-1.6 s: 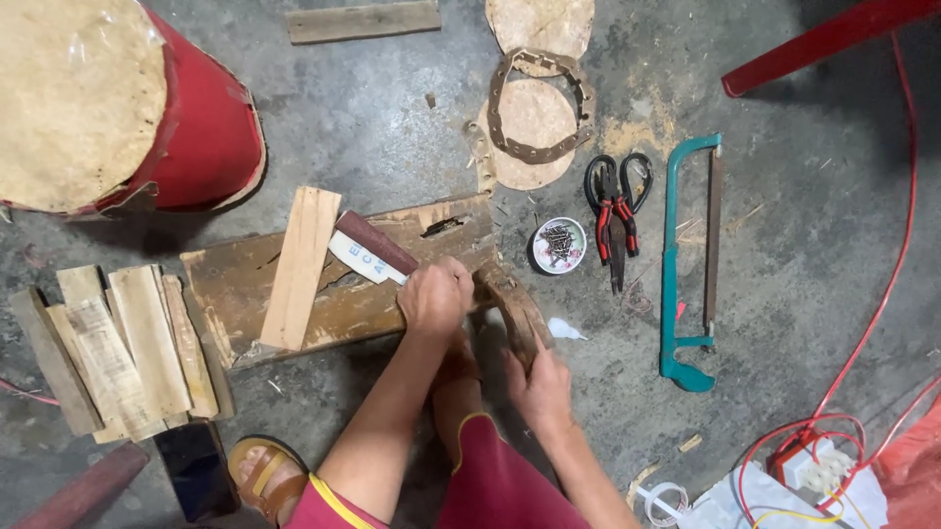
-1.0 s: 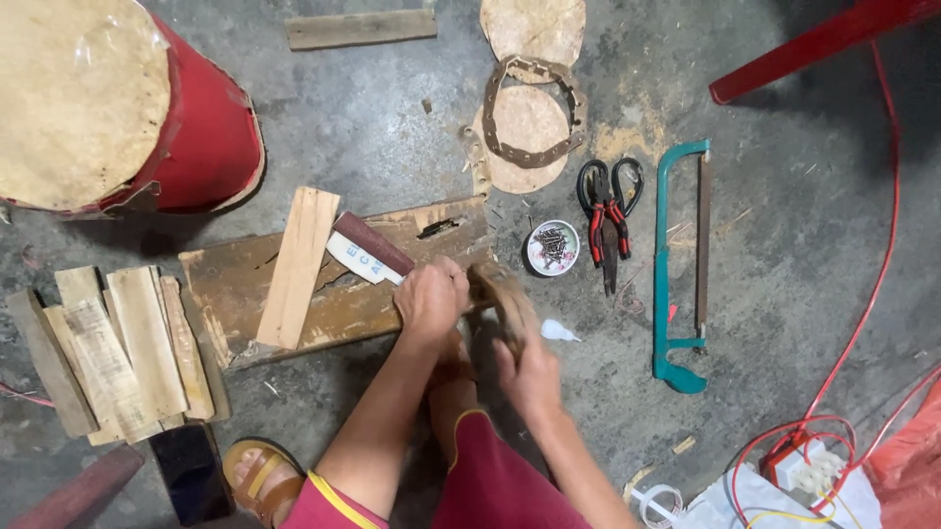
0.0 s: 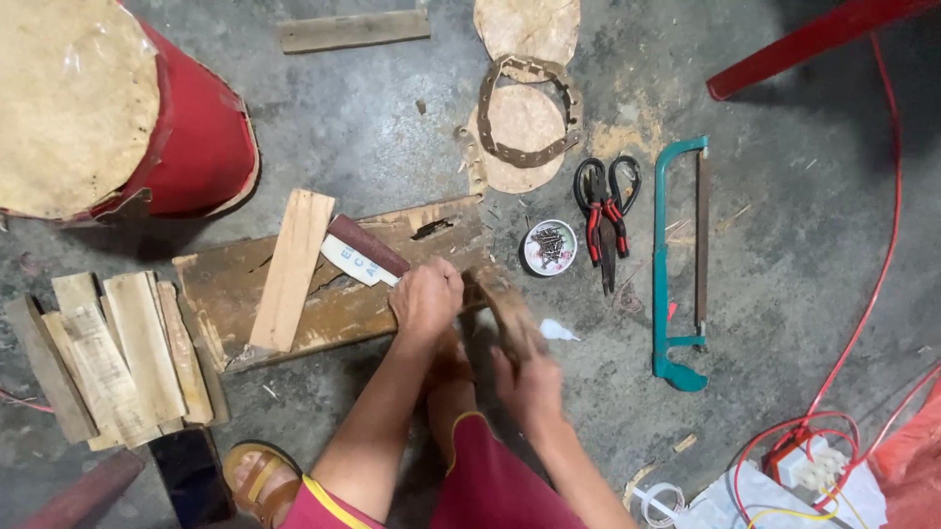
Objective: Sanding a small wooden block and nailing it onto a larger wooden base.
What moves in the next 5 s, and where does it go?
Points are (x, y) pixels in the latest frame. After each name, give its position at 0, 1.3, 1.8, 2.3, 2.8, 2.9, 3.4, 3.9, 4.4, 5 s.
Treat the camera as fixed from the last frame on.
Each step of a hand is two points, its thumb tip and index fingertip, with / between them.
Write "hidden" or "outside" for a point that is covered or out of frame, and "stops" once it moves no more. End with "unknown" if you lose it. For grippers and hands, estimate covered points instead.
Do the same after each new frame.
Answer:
left hand: (450, 276)/(454, 286) (449, 281)/(454, 290) (444, 287)/(448, 297) (449, 287)/(452, 294) (449, 292)/(449, 291) (450, 290)/(448, 293) (458, 300)/(449, 290) (466, 300)/(447, 287) (454, 293)/(446, 286) (458, 290)/(444, 280)
right hand: (484, 344)/(505, 358) (508, 353)/(515, 347) (490, 358)/(499, 310) (502, 357)/(513, 331) (507, 364)/(517, 323) (512, 367)/(515, 336) (514, 361)/(520, 344) (510, 362)/(525, 330) (503, 362)/(513, 340) (488, 350)/(504, 355)

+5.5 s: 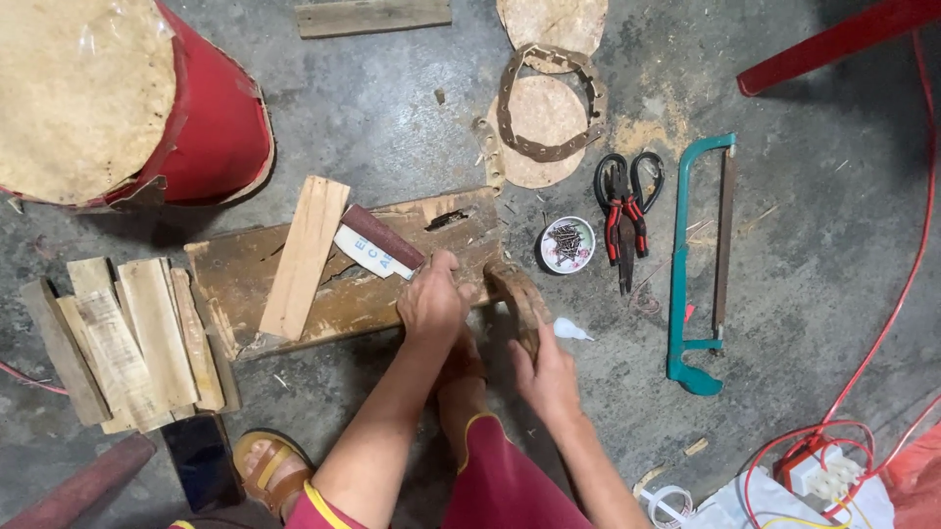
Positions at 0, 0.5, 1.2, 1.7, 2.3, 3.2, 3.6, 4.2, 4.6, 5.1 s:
claw hammer with wooden handle: (523, 312) (514, 320) (514, 320) (516, 314) (593, 360) (660, 347) stops
left hand: (471, 290)/(457, 273) (469, 289)/(457, 272) (467, 289)/(454, 267) (466, 284)/(452, 269) (466, 277)/(470, 294) (528, 310)/(531, 305) (513, 327)/(516, 321) (505, 334)/(510, 326) (504, 332)/(507, 323) (520, 329)/(517, 316)
right hand: (506, 347)/(523, 317) (501, 349)/(519, 337) (504, 351)/(526, 316) (511, 350)/(521, 323) (569, 390)/(587, 369) (559, 263)/(545, 247) (567, 262)/(552, 251) (566, 285)/(555, 266) (553, 284)/(551, 269) (534, 318)/(523, 304)

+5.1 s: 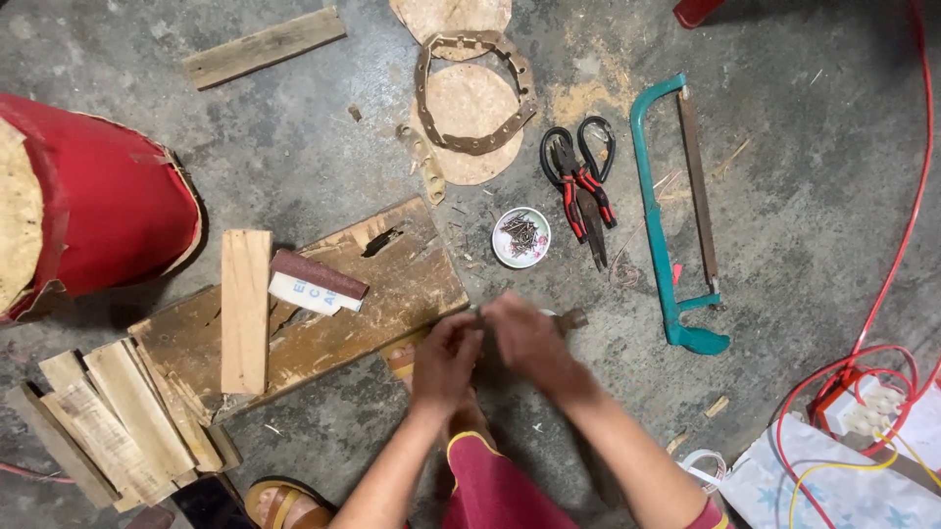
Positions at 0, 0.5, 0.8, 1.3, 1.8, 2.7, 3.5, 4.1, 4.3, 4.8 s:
claw hammer with wooden handle: (566, 326) (566, 326) (566, 326) (549, 347) (552, 346) (468, 326) (456, 316) (550, 319) (562, 339) (578, 362)
left hand: (479, 335)/(477, 320) (437, 336)/(444, 331) (437, 351)/(449, 340) (416, 285)/(416, 293) (416, 289)/(414, 286) (403, 292)/(418, 301) (452, 337)/(454, 333) (447, 353)/(445, 352) (444, 350)/(439, 353) (469, 354)/(463, 364)
right hand: (492, 321)/(478, 308) (446, 346)/(419, 320) (437, 347)/(403, 321) (568, 352)/(564, 333) (553, 374)/(563, 340) (480, 348)/(492, 308) (451, 346)/(469, 300) (529, 337)/(564, 299) (541, 355)/(569, 317) (549, 375)/(565, 359)

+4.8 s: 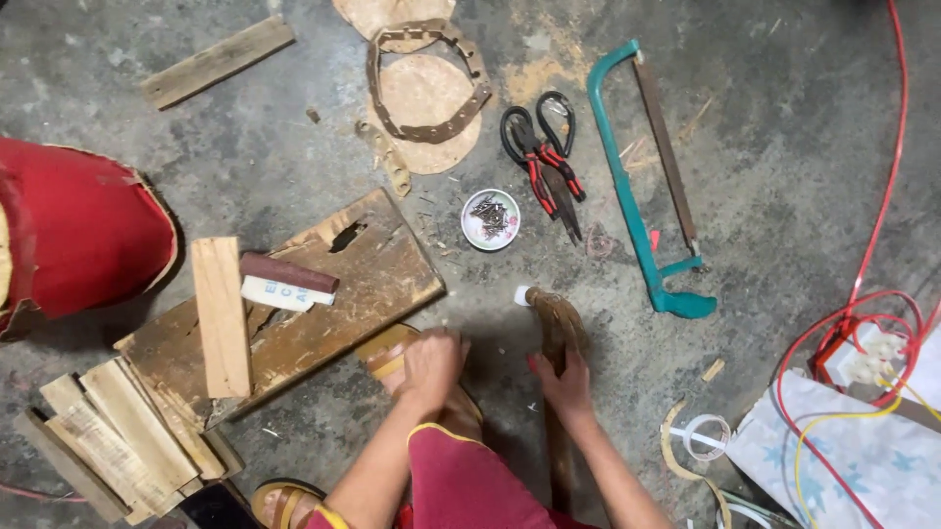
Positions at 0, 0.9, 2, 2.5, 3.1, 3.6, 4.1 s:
claw hammer with wooden handle: (556, 335) (523, 320) (472, 315) (472, 308) (473, 307) (450, 298) (438, 302)
folded maroon and white sandpaper: (288, 282) (288, 282) (288, 282) (286, 283) (294, 264) stops
left hand: (457, 342)/(453, 352) (400, 272)/(404, 281) (395, 390)/(388, 384) (385, 278)/(383, 286) (412, 274)/(405, 283) (409, 278)/(405, 286) (412, 271)/(409, 275)
right hand: (536, 354)/(553, 338) (509, 346)/(516, 326) (460, 337)/(480, 322) (467, 341)/(481, 325) (469, 342)/(486, 323) (451, 329)/(468, 312) (438, 320)/(450, 322)

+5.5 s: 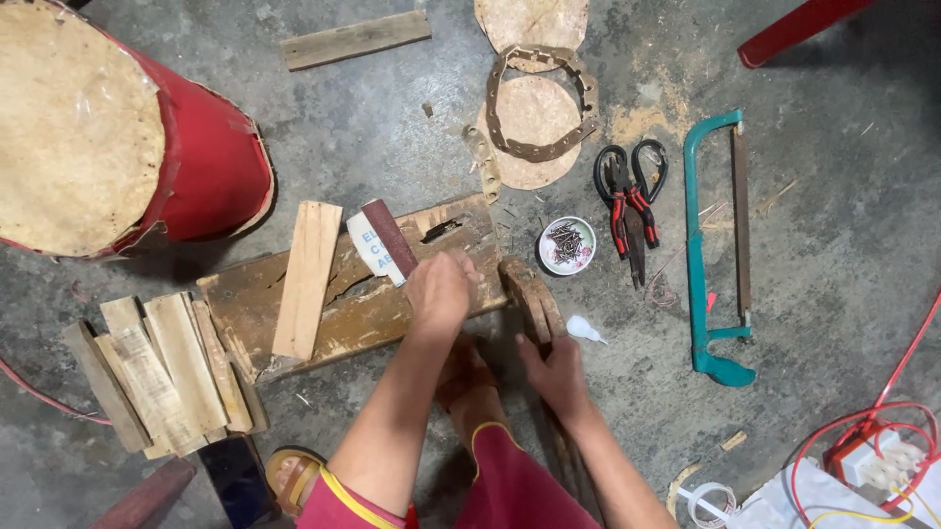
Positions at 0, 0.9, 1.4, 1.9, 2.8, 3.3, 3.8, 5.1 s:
right hand: (512, 333)/(526, 367) (512, 324)/(525, 310) (523, 342)/(528, 317) (517, 338)/(529, 340) (514, 325)/(533, 317) (511, 333)/(524, 311) (510, 332)/(520, 317) (529, 342)/(547, 309)

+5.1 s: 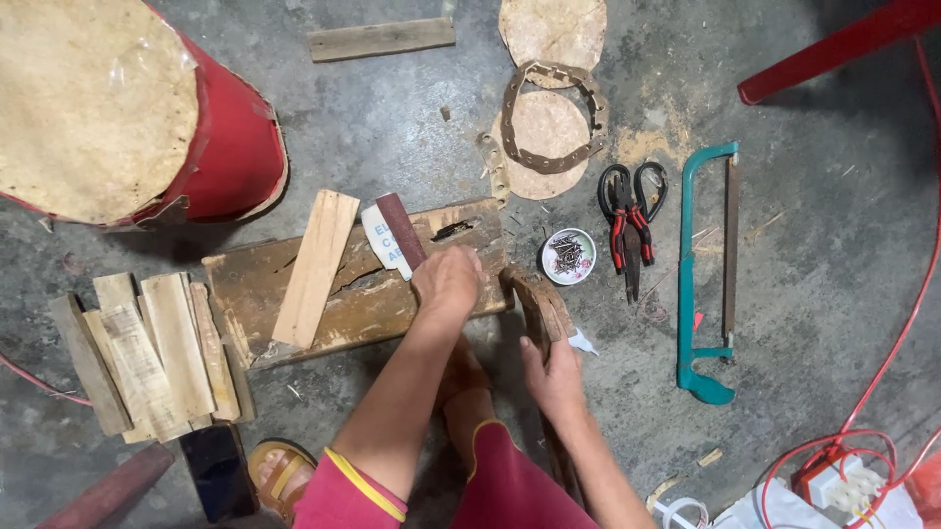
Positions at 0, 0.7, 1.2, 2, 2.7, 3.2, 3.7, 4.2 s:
left hand: (472, 275)/(479, 286) (485, 278)/(479, 297) (493, 276)/(487, 286) (486, 283)/(479, 288) stops
right hand: (528, 346)/(547, 315) (533, 346)/(553, 312) (526, 355)/(544, 323) (522, 339)/(530, 314) (526, 341)/(531, 324) (526, 338)/(539, 306) (510, 336)/(521, 299) (522, 333)/(537, 344)

